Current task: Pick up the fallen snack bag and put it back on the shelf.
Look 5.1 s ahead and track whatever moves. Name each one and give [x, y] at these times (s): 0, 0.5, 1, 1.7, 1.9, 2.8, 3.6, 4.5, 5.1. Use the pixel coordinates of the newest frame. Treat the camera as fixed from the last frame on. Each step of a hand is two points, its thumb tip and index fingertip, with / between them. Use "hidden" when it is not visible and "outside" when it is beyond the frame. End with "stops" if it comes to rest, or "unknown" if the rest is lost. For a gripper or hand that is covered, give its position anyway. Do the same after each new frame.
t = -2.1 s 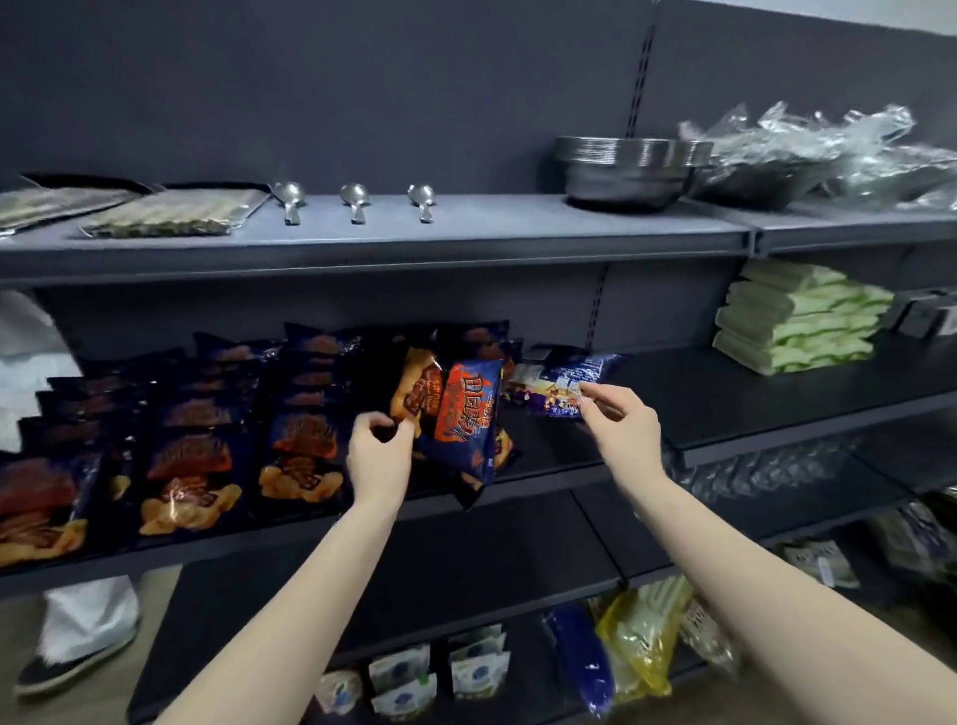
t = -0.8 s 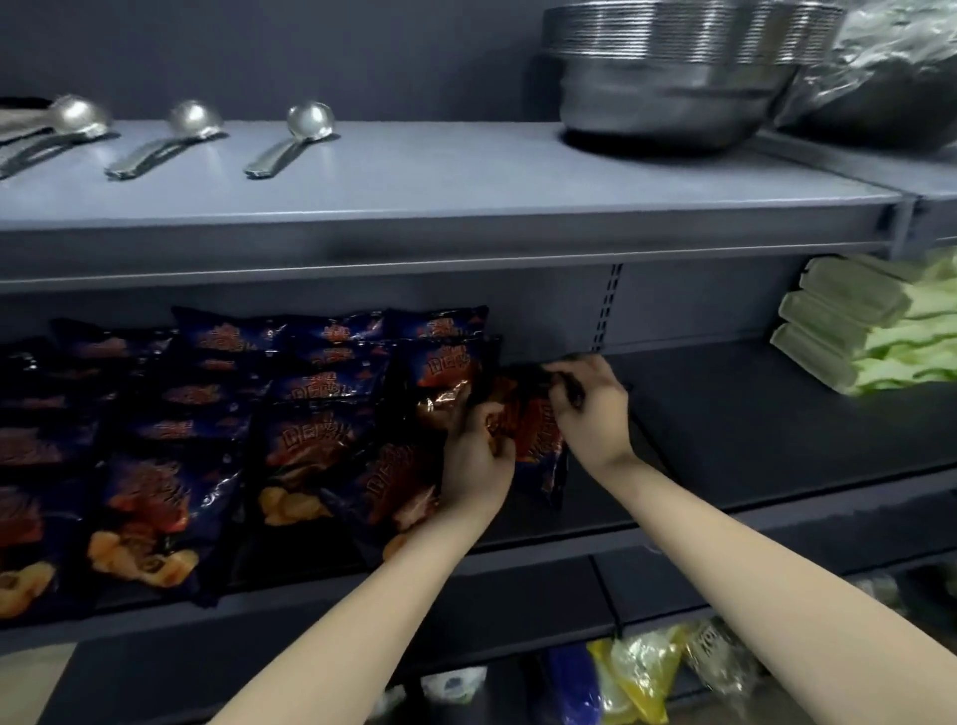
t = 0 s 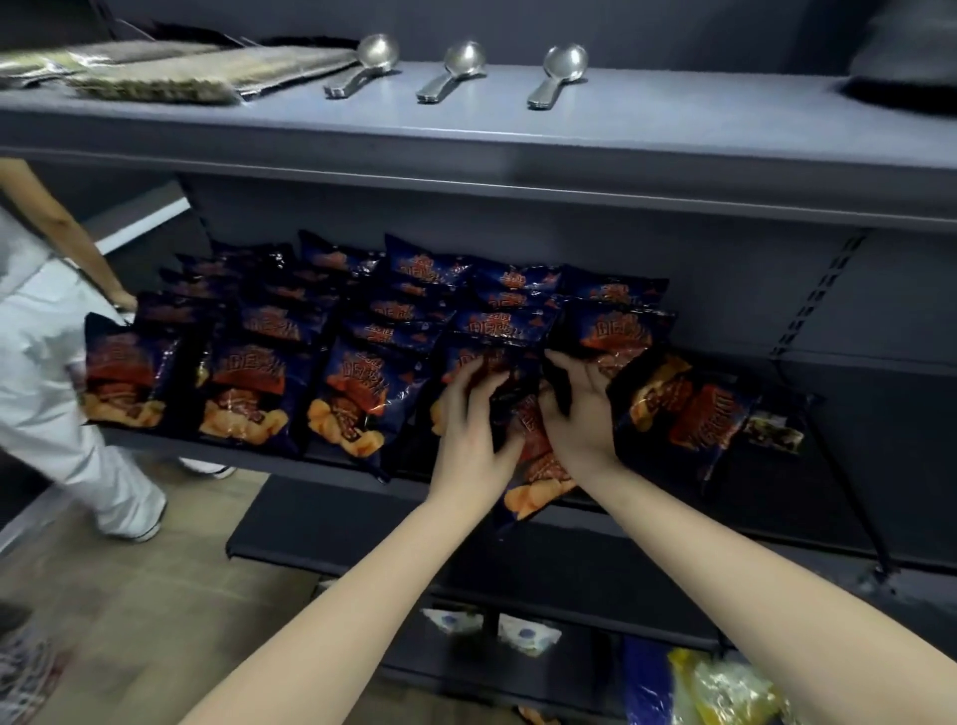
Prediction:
blue and orange snack bag: [694, 411] [694, 411] [694, 411] [694, 411] [694, 411] [686, 384] [730, 416] [613, 381] [621, 392]
blue and orange snack bag: [775, 425] [775, 425] [775, 425] [775, 425] [775, 425] [775, 425] [775, 425] [775, 425] [731, 390]
blue and orange snack bag: [529, 448] [485, 420] [476, 426] [467, 423] [466, 425] [485, 427] stops
left hand: [513, 423]/[506, 375] [488, 365]/[472, 351] [441, 376]/[424, 329] [431, 378]/[416, 337] [423, 377]/[412, 335] [672, 362]/[683, 324] [776, 398]/[758, 367] [600, 385]/[608, 313] [646, 372]/[658, 323]
right hand: [549, 385]/[547, 348] [521, 388]/[526, 365] [521, 389]/[523, 372] [463, 399]/[484, 360] [461, 404]/[485, 361] [679, 384]/[714, 341] [754, 451]/[794, 395] [639, 355]/[615, 333] [719, 366]/[706, 344]

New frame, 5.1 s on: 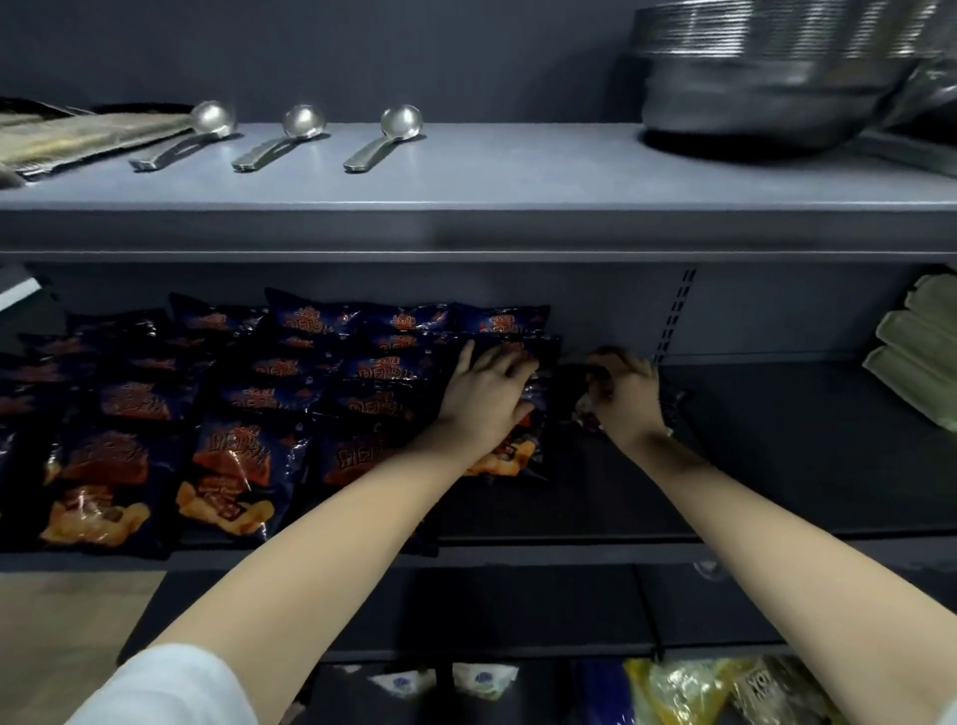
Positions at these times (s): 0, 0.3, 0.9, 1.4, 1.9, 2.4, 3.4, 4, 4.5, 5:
blue and orange snack bag: [613, 404] [644, 418] [645, 424] [654, 387] [581, 391] [512, 459] [501, 442] [507, 428] stops
left hand: [532, 398]/[537, 350] [613, 445]/[625, 381] [637, 451]/[641, 399] [668, 358]/[648, 345] [599, 333]/[581, 351] [546, 412]/[544, 379] [509, 488]/[498, 415] [518, 463]/[508, 398] [524, 468]/[509, 399] [525, 546]/[520, 478]
right hand: [600, 382]/[587, 363] [678, 426]/[665, 383] [667, 463]/[663, 418] [668, 414]/[700, 359] [627, 400]/[641, 383] [530, 461]/[536, 446] [521, 447]/[533, 431] [528, 430]/[536, 422] [543, 430]/[559, 395] [566, 494]/[582, 458]

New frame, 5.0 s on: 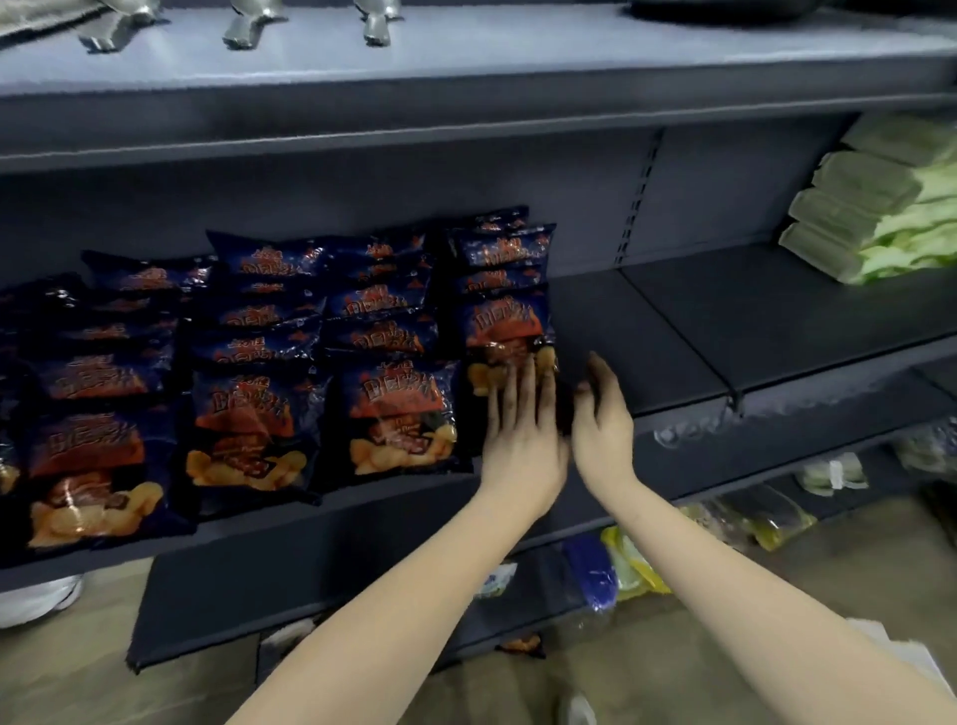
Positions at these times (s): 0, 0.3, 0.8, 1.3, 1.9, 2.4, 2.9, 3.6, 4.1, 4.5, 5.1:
blue and orange snack bag: [520, 646] [520, 646] [520, 646] [520, 646] [520, 646] [520, 646] [513, 657] [536, 655] [610, 595] [584, 481] [505, 339]
left hand: [556, 438]/[537, 381] [538, 488]/[533, 413] [571, 567]/[556, 492] outside/[510, 710] outside/[489, 708] [488, 701]/[485, 674] [486, 698]/[484, 671] [502, 675]/[488, 641] [559, 515]/[533, 489] [588, 408]/[563, 389] [473, 281]/[478, 300]
right hand: [586, 384]/[592, 351] [589, 425]/[592, 391] [622, 516]/[614, 478] [584, 681]/[587, 639] [539, 703]/[540, 676] [527, 677]/[525, 652] [521, 677]/[526, 659] [557, 633]/[550, 629] [635, 547]/[640, 546] [632, 418]/[636, 423] [519, 319]/[526, 309]

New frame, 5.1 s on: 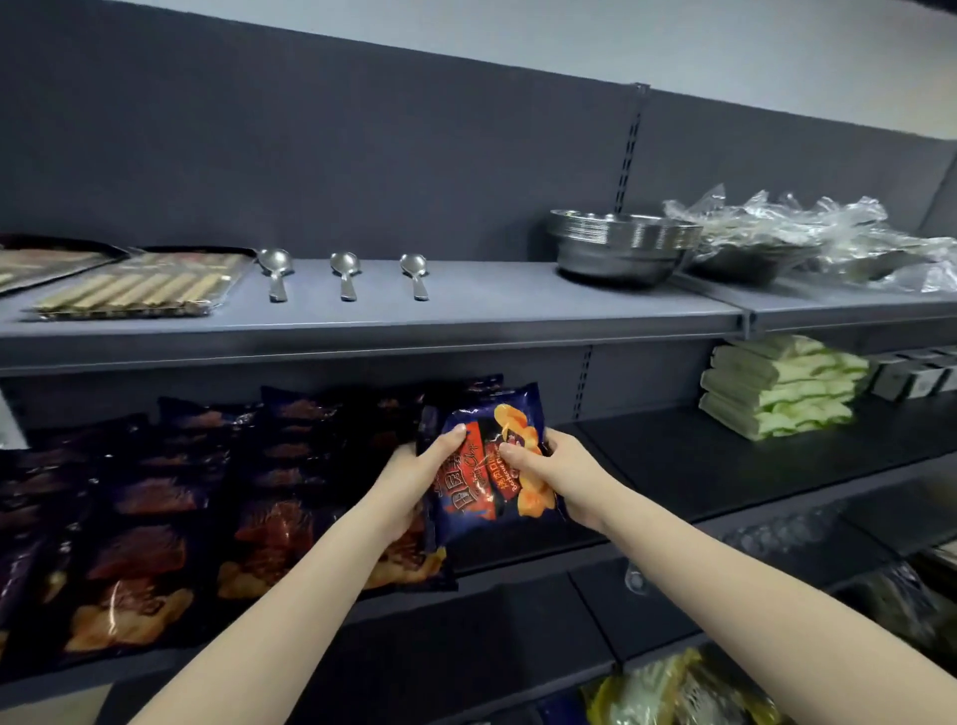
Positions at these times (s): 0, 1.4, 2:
blue and orange snack bag: [487, 465] [508, 480] [490, 497]
left hand: [468, 427]/[469, 440] [502, 517]/[494, 461] [487, 548]/[478, 493]
right hand: [496, 452]/[501, 447] [502, 503]/[508, 477] [481, 530]/[481, 467]

